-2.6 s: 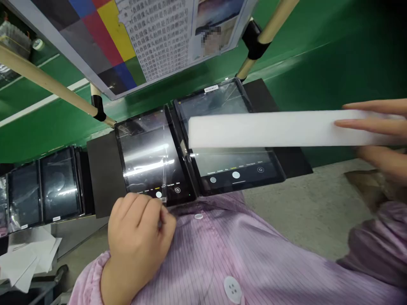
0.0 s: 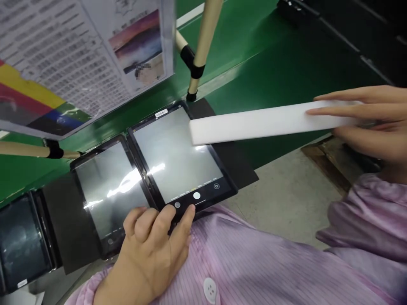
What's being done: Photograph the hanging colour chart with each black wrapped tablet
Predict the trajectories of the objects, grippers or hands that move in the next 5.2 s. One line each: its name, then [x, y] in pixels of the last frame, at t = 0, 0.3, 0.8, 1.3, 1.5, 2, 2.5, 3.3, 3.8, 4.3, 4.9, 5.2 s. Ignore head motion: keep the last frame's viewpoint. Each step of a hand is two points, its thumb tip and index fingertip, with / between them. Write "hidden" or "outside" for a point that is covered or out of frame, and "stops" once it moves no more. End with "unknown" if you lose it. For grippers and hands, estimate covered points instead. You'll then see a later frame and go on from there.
white foam strip: [277, 121] [275, 123] [262, 129] [248, 135] stops
black wrapped tablet, label at bottom: [111, 197] [111, 197] [111, 197] [111, 197] [111, 197] [115, 204] [117, 192] [94, 164] [96, 162] [104, 214] [101, 216] [120, 206]
left hand: [182, 231]/[193, 214] [196, 216]/[203, 200] [150, 251]/[157, 233] [133, 259]/[131, 237] [98, 261]/[93, 259] [67, 273]/[83, 252] [83, 240]/[75, 220] [135, 237]/[28, 265] [140, 227]/[41, 252] [50, 281]/[42, 249] [35, 281]/[45, 245] [66, 257]/[67, 231]
right hand: [325, 120]/[305, 115] [338, 112]/[306, 113] unknown

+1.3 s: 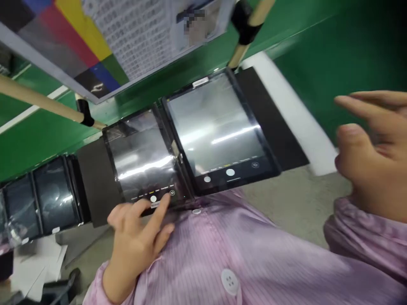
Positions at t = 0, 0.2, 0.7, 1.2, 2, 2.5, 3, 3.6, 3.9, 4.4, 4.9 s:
black wrapped tablet, label at bottom: [144, 161] [144, 161] [143, 172] [144, 163] [134, 122] [135, 121] [144, 170] [130, 181] [145, 177] [166, 197] [147, 183]
left hand: [160, 223]/[158, 203] [123, 222]/[118, 221] [101, 224]/[112, 210] [113, 199]/[107, 181] [168, 200]/[78, 201] [172, 192]/[86, 195] [93, 222]/[85, 194] [78, 221]/[83, 195] [100, 209]/[100, 189] [118, 211]/[111, 197] [98, 223]/[98, 198]
right hand: [350, 136]/[331, 106] [325, 174]/[281, 170] [336, 178]/[279, 166] [195, 179]/[175, 153] [233, 146]/[179, 132] [232, 147]/[181, 131] unknown

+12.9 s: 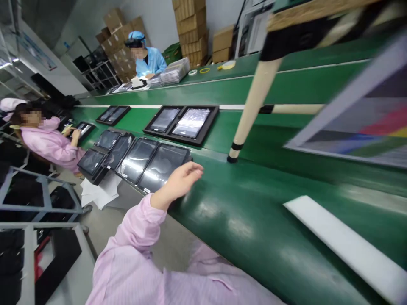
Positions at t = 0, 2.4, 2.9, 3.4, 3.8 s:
white foam strip: [347, 250] hidden hidden outside outside
black two-pocket tray: [181, 124] [305, 261] [335, 272] stops
black tablet in smooth wrap: [163, 119] [232, 203] [252, 219] stops
black tablet in wrinkled wrap: [191, 123] [387, 300] outside stops
left hand: [202, 176]/[203, 174] outside/[266, 286] outside [243, 276]/[249, 262] [237, 275]/[244, 267]

